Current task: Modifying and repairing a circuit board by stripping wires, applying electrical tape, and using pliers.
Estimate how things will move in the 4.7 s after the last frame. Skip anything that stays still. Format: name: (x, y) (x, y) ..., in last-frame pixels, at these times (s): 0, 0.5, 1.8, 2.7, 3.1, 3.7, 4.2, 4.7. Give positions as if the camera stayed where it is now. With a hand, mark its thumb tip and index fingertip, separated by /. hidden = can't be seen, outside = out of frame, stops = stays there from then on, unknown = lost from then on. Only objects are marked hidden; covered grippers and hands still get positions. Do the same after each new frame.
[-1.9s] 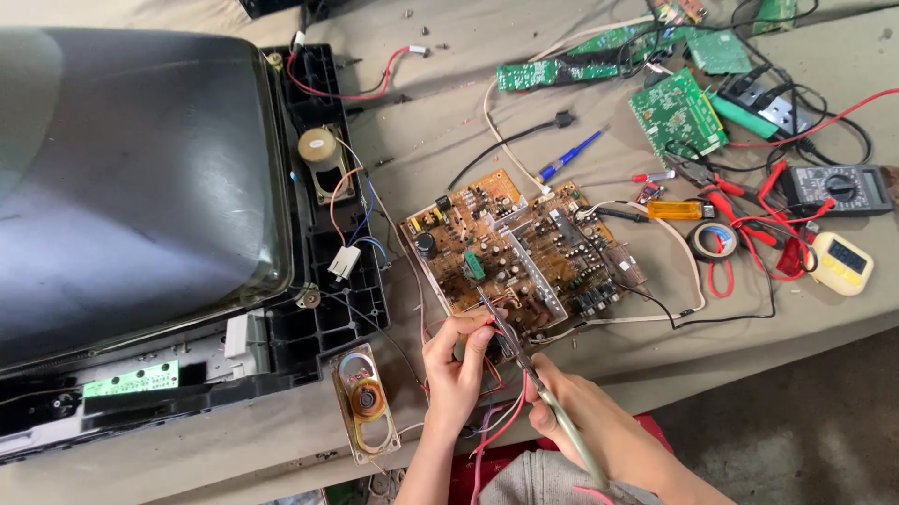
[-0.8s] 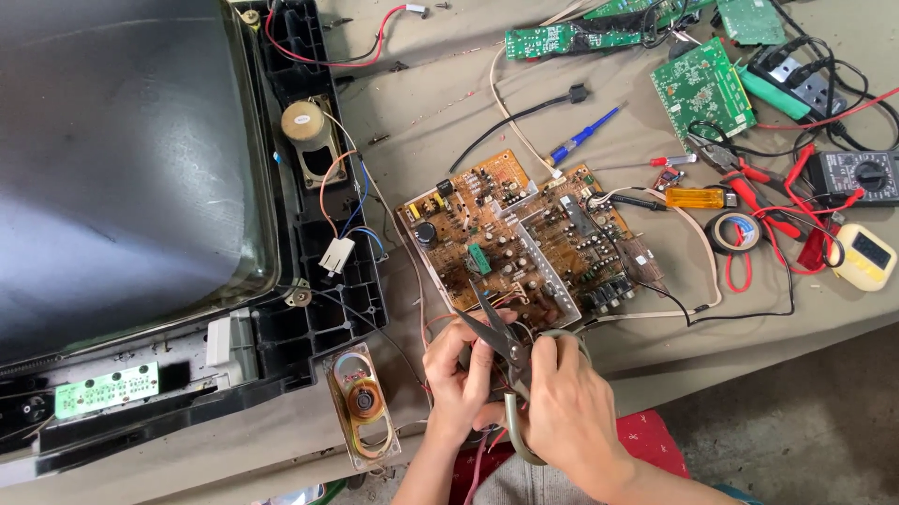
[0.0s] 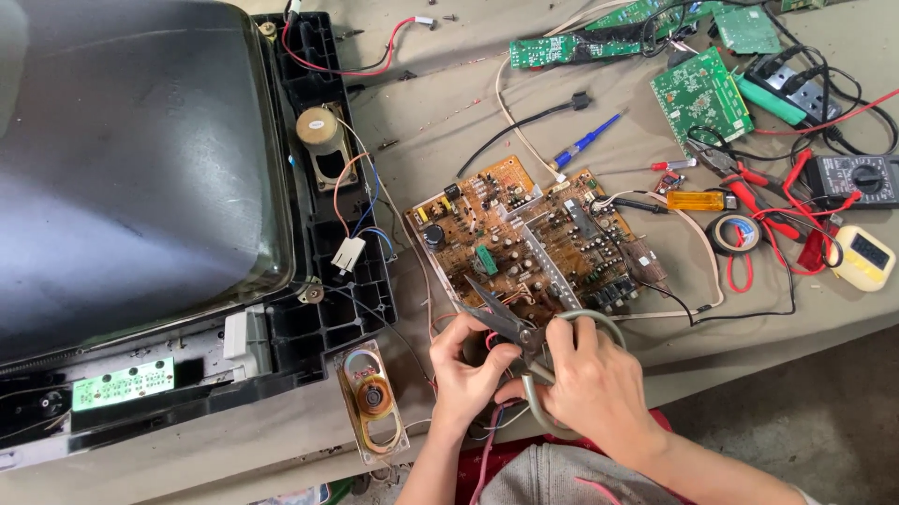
large scissors with grey handles: (539, 351) (541, 347) (541, 338) (575, 334) (576, 343) (568, 355) (570, 378) (562, 386)
thick red wire: (492, 341) hidden (492, 344) (574, 384) (562, 382) (552, 392) (568, 394) (561, 396)
left hand: (516, 351)/(502, 336) (491, 327)/(499, 336) (523, 338)/(516, 304) (501, 323)/(513, 324) (498, 323)/(508, 324) (499, 328)/(510, 325) stops
right hand: (512, 380)/(562, 331) (502, 399)/(566, 332) (512, 360)/(568, 334) (551, 337)/(602, 380) (584, 307)/(576, 388) (603, 315)/(591, 412) (583, 379)/(554, 407) (552, 414)/(560, 394)

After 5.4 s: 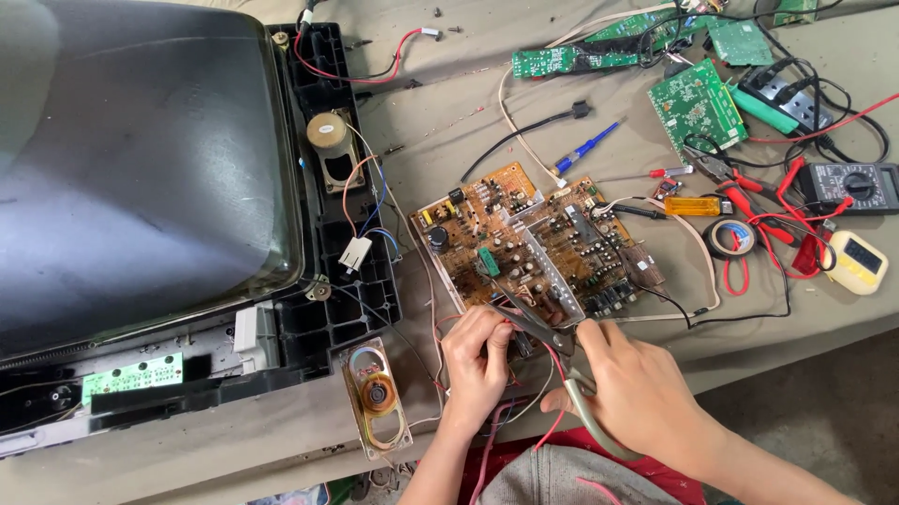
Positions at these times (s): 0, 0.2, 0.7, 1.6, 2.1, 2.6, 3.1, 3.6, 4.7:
large scissors with grey handles: (567, 351) (566, 348) (569, 346) (583, 367) (575, 377) (567, 392) (555, 377) (561, 381) (567, 376)
thick red wire: (562, 373) (560, 373) (571, 381) (574, 399) stops
left hand: (513, 323)/(510, 334) (513, 323)/(506, 338) (517, 329)/(513, 335) (569, 421)/(533, 366) (642, 430)/(693, 464) (609, 413)/(635, 496) (588, 401)/(599, 478) (607, 479)/(578, 446) (612, 407)/(636, 471)
right hand: (538, 403)/(588, 345) (535, 404)/(592, 342) (534, 384)/(594, 331) (560, 376)/(588, 403) (578, 411)/(566, 404) (573, 431)/(585, 415) (594, 430)/(579, 388) (556, 412)/(584, 392) (589, 424)/(595, 399)

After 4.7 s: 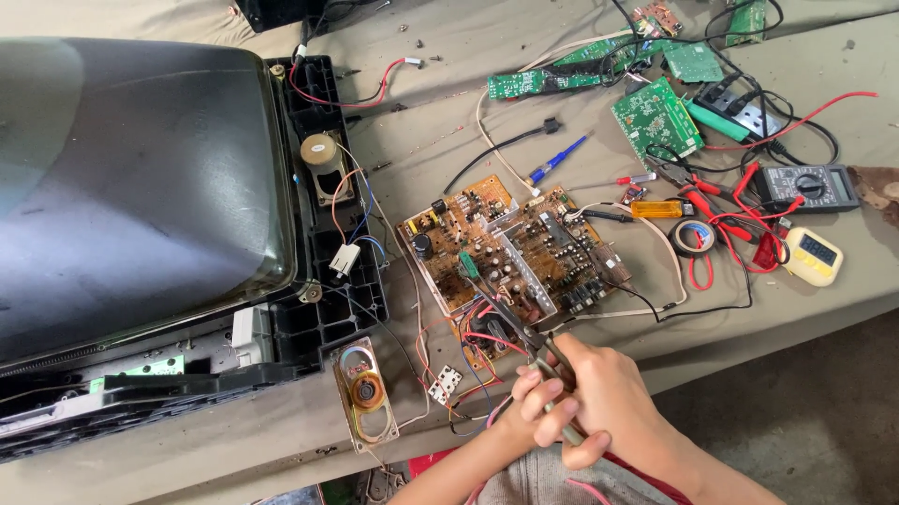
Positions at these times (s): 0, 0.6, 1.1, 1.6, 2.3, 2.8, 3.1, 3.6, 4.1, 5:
large scissors with grey handles: (541, 358) (534, 357) (532, 344) (545, 347) (545, 349) (539, 337) (540, 336) (532, 348) (548, 349) (533, 308)
thick red wire: (517, 351) (512, 355) (477, 322) (513, 335) (524, 338) (513, 357) (516, 357) (524, 359) (528, 354) (512, 331)
left hand: (584, 386)/(603, 439) (474, 326)/(482, 318) (485, 327)/(494, 306) (475, 308)/(490, 309) (481, 308)/(493, 313) (505, 325)/(499, 317) (512, 321)/(500, 316) (519, 325)/(496, 323) (490, 313)/(493, 317) (468, 300)/(488, 323)
right hand: (561, 400)/(566, 376) (520, 384)/(548, 365) (534, 364)/(550, 325) (541, 365)/(533, 374) (543, 370)/(533, 374) (537, 350)/(554, 314) (544, 337)/(564, 312) (516, 379)/(546, 376) (560, 340)/(526, 375) (536, 348)/(542, 285)

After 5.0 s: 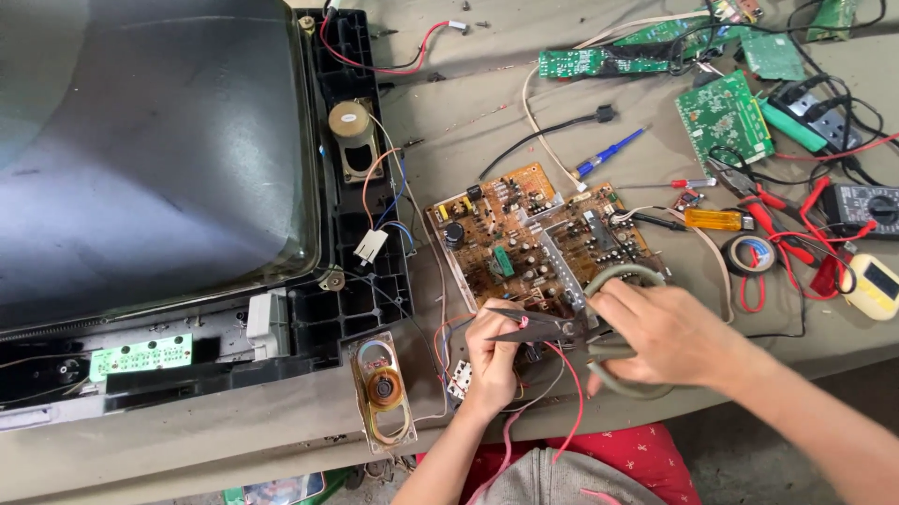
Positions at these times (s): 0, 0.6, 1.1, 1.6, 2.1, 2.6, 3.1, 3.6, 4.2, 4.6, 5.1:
large scissors with grey handles: (579, 331) (577, 314) (575, 315) (585, 339) (592, 375) (595, 369) (588, 366) (591, 376) (591, 347) (587, 355) (594, 371)
thick red wire: (576, 379) (580, 377) (579, 376) (591, 380) (592, 386) (627, 373) (583, 399) (605, 401) (588, 389) (589, 399) (630, 374)
left hand: (512, 321)/(529, 345) (528, 327)/(531, 337) (525, 325)/(533, 340) (526, 319)/(536, 340) (531, 324)/(536, 343) (531, 325)/(535, 344) (533, 328)/(538, 344) (534, 331)/(533, 350) (525, 325)/(535, 340) stops
right hand: (578, 375)/(592, 306) (591, 344)/(586, 282) (581, 339)/(589, 282) (567, 383)/(609, 326) (594, 404)/(589, 410) (614, 362)/(580, 411) (564, 432)/(603, 370) (601, 406)/(585, 401) (593, 366)/(613, 323) (578, 395)/(588, 346) (617, 364)/(563, 403)

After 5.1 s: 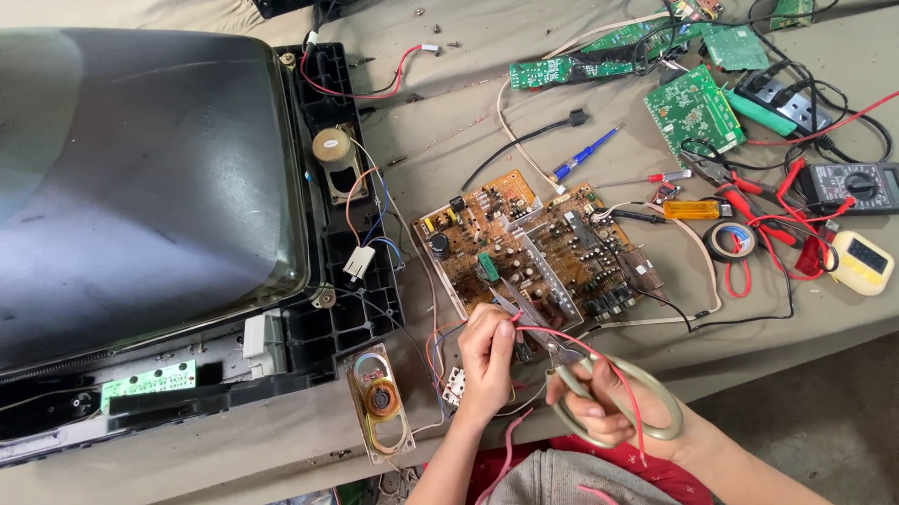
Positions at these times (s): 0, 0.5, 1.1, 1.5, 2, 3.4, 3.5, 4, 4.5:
large scissors with grey handles: (579, 365) (565, 355) (567, 372) (565, 385) (566, 388) (561, 366) (562, 362) (554, 384) (550, 384)
thick red wire: (612, 365) (577, 379) (571, 384) (588, 372) (594, 387) (574, 388) stops
left hand: (512, 324)/(515, 343) (538, 351)/(523, 338) (530, 345)/(504, 357) (541, 344)/(489, 358) (554, 368)/(523, 349) (544, 355)/(525, 340) (543, 354)/(526, 341) (542, 352)/(512, 351) (539, 350)/(503, 355)
right hand: (600, 356)/(552, 399) (559, 377)/(574, 333) (549, 401)/(575, 357) (554, 395)/(582, 406) (547, 398)/(548, 398) (543, 387)/(573, 344) (551, 380)/(576, 345) (537, 399)/(548, 390) (534, 394)/(549, 390)

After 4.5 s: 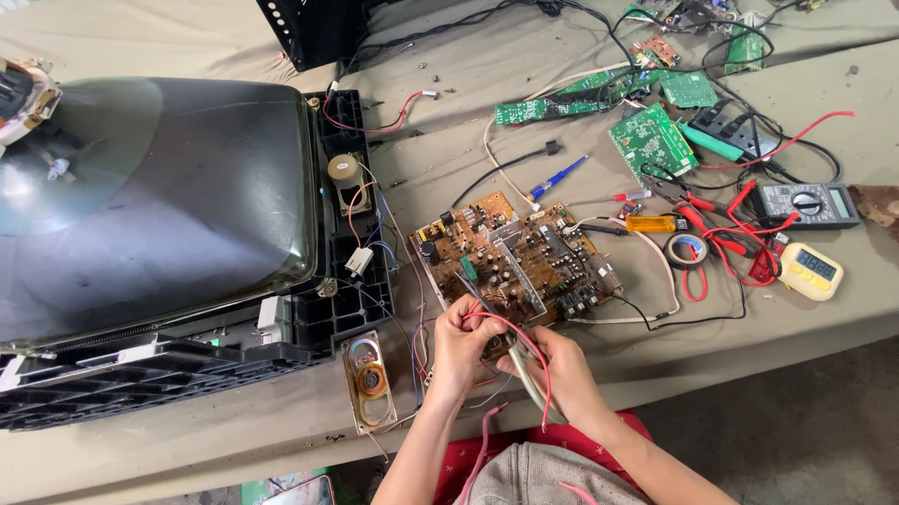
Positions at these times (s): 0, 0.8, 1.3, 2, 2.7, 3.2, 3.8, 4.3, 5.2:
large scissors with grey handles: (515, 351) (544, 337) (571, 340) (633, 259) (655, 235) (668, 247) stops
thick red wire: (537, 351) (540, 351) (544, 341) (540, 323) (529, 331) (510, 342) (520, 359) (488, 335) (492, 349)
left hand: (508, 322)/(478, 329) (513, 323)/(481, 331) (479, 318)/(487, 313) (472, 298)/(485, 291) (474, 299)/(471, 298) (472, 300)/(476, 296) (476, 346)/(473, 316) (460, 338)/(467, 321) (453, 339)/(438, 310)
right hand: (505, 364)/(520, 362) (527, 338)/(535, 349) (549, 352)/(544, 342) (629, 283)/(644, 254) (645, 254)/(655, 230) (514, 370)/(509, 353) (526, 363)/(522, 366) (484, 357)/(469, 333) (484, 367)/(469, 354)

